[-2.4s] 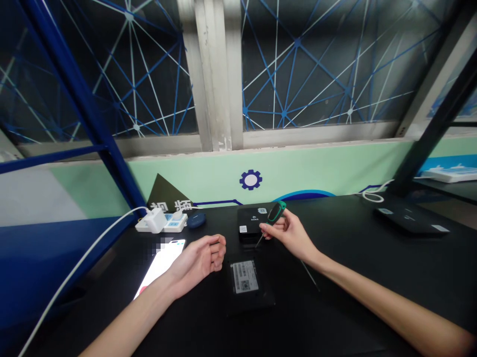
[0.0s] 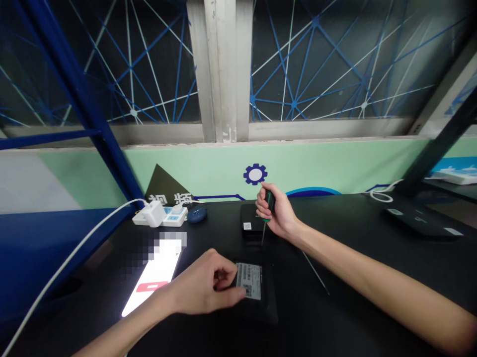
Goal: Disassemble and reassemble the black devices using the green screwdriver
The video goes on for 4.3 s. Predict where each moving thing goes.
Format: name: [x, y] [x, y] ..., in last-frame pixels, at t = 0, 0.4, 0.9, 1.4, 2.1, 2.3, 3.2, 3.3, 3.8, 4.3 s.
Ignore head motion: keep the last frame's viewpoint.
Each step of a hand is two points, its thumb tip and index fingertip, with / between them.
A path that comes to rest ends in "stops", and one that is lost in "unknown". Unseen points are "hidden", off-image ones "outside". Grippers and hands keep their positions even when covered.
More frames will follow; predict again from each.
dark green and black screwdriver: [267, 216] [266, 221] [265, 219] [264, 221] [265, 220] [265, 219] [267, 218] [267, 218] [268, 220] [276, 209]
left hand: [246, 294]/[216, 289] [248, 322]/[219, 302] [252, 319]/[222, 304] [258, 321]/[245, 276] [250, 331]/[249, 251] [249, 329]/[252, 250] [249, 324]/[255, 247] [249, 328]/[256, 249] [249, 329]/[256, 247] [252, 328]/[248, 246]
right hand: [261, 184]/[265, 197] [259, 188]/[265, 202] [258, 187]/[264, 201] [256, 187]/[263, 204] [258, 183]/[264, 199] [257, 182]/[265, 196] [254, 188]/[262, 196] [254, 188]/[262, 196] [253, 183]/[266, 197] [268, 170]/[276, 189]

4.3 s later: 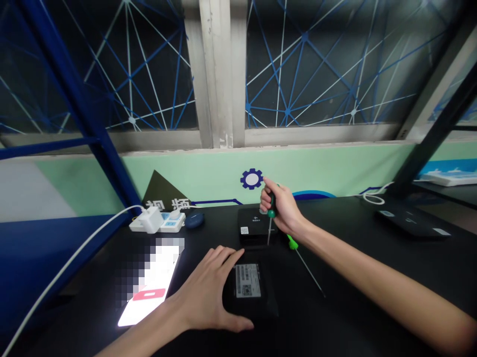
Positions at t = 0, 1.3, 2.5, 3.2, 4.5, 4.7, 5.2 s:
dark green and black screwdriver: [271, 213] [291, 274] [294, 281] hidden [290, 284] stops
black device cover with white label: [249, 283] [248, 282] [248, 282] [249, 283] [251, 230] stops
left hand: [249, 333]/[245, 251] [223, 268]/[215, 282] [222, 272]/[214, 294] stops
right hand: [263, 176]/[271, 194] [270, 247]/[274, 251] [270, 241]/[273, 245] [261, 324]/[241, 271] [258, 250]/[262, 227] [257, 248]/[261, 227] [257, 248]/[259, 230]

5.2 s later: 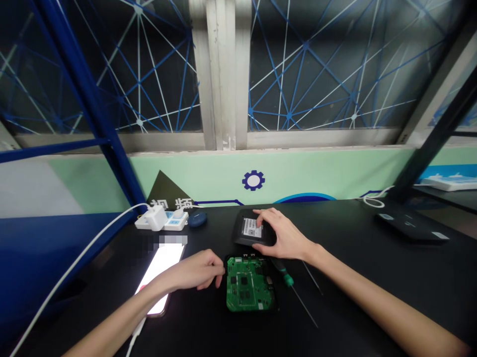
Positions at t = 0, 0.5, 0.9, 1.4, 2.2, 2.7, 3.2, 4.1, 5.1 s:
green circuit board: [250, 285] [250, 285] [246, 286] [247, 287] [247, 290] [247, 290] [248, 289] [250, 288] [277, 249]
right hand: [258, 246]/[260, 229] [267, 255]/[262, 257] [265, 279]/[271, 280] [265, 275]/[268, 276] [268, 278]/[269, 282] [259, 276]/[256, 276] unknown

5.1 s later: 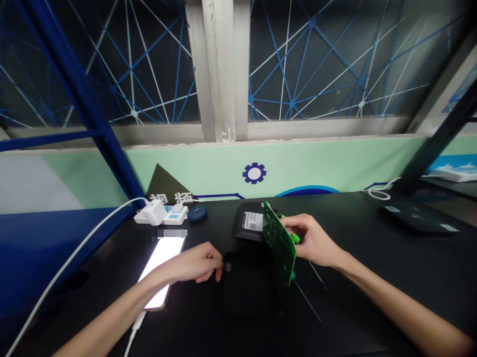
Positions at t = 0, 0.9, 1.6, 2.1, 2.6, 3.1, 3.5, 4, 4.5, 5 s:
green circuit board: [279, 243] [258, 272] [253, 276] [248, 281] stops
right hand: [278, 248]/[278, 245] [268, 269]/[265, 266] [269, 271]/[265, 269] [268, 273]/[266, 273] [267, 276]/[263, 276] [269, 274]/[265, 275] [269, 274]/[266, 274] [265, 258]/[263, 259] [269, 233]/[263, 217] [249, 238]/[246, 212]

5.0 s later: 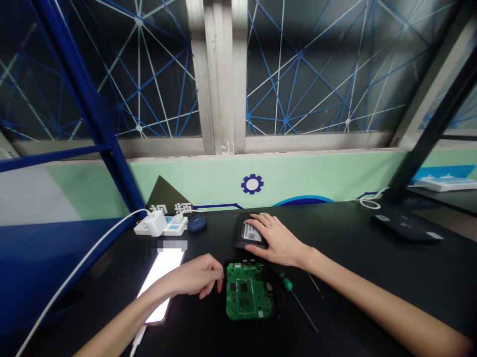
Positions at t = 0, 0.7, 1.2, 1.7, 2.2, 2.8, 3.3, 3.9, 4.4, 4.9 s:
black device cover with white label: [253, 232] [258, 232] [258, 268] [253, 282] [250, 286] stops
left hand: [223, 276]/[220, 295] [223, 243]/[216, 259] [217, 234]/[206, 246] [217, 233]/[209, 245] [213, 229]/[225, 227] [214, 235]/[228, 232] [217, 238]/[229, 236] [215, 236]/[226, 234] stops
right hand: [249, 249]/[246, 223] [253, 250]/[256, 226] [263, 299]/[262, 262] [256, 327]/[255, 279] [254, 333]/[252, 282] [252, 334]/[250, 281] [249, 337]/[249, 283] [249, 323]/[240, 277] [253, 331]/[238, 273] [254, 332]/[238, 266]

